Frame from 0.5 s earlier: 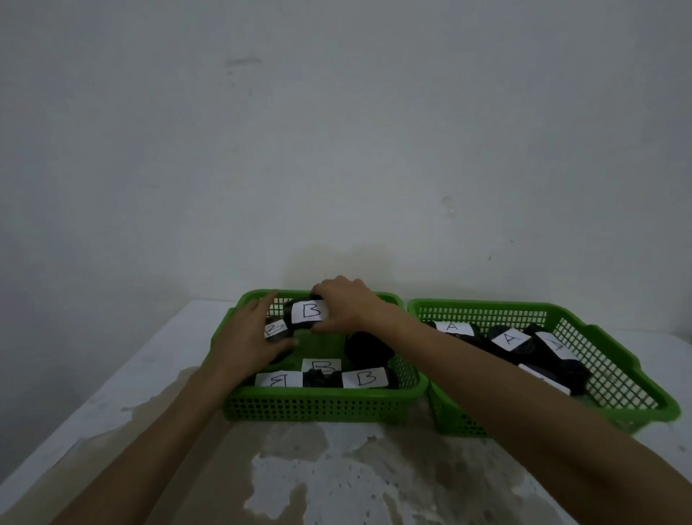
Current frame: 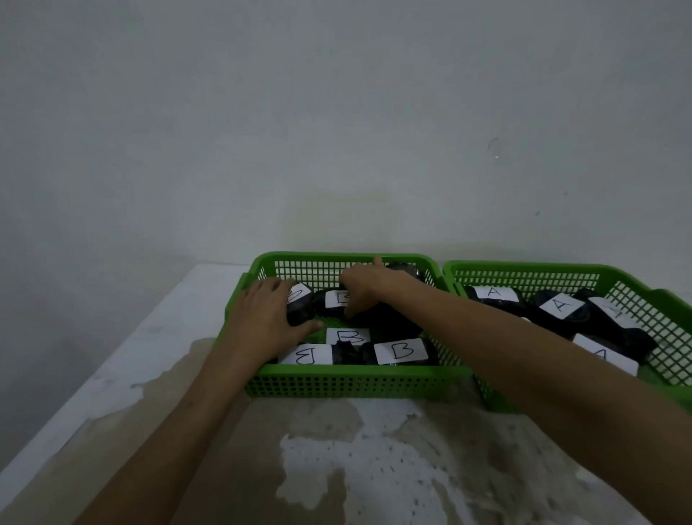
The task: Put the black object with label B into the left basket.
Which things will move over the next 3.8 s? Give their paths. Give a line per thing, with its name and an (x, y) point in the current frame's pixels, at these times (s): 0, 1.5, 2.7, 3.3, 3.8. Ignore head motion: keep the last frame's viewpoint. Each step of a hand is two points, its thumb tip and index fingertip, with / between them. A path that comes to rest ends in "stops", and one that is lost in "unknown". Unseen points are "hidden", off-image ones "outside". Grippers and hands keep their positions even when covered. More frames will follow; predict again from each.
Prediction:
large black wrapped bundle with white B label: (402, 275) (404, 263) (405, 257) (397, 278) (404, 279)
left hand: (322, 320)/(295, 276) (440, 284)/(369, 246) (368, 305)/(323, 262) (356, 306)/(318, 286) (359, 311)/(319, 286)
right hand: (344, 311)/(351, 292) (491, 277)/(496, 256) (417, 293)/(430, 246) (394, 299)/(418, 277) (403, 287)/(430, 268)

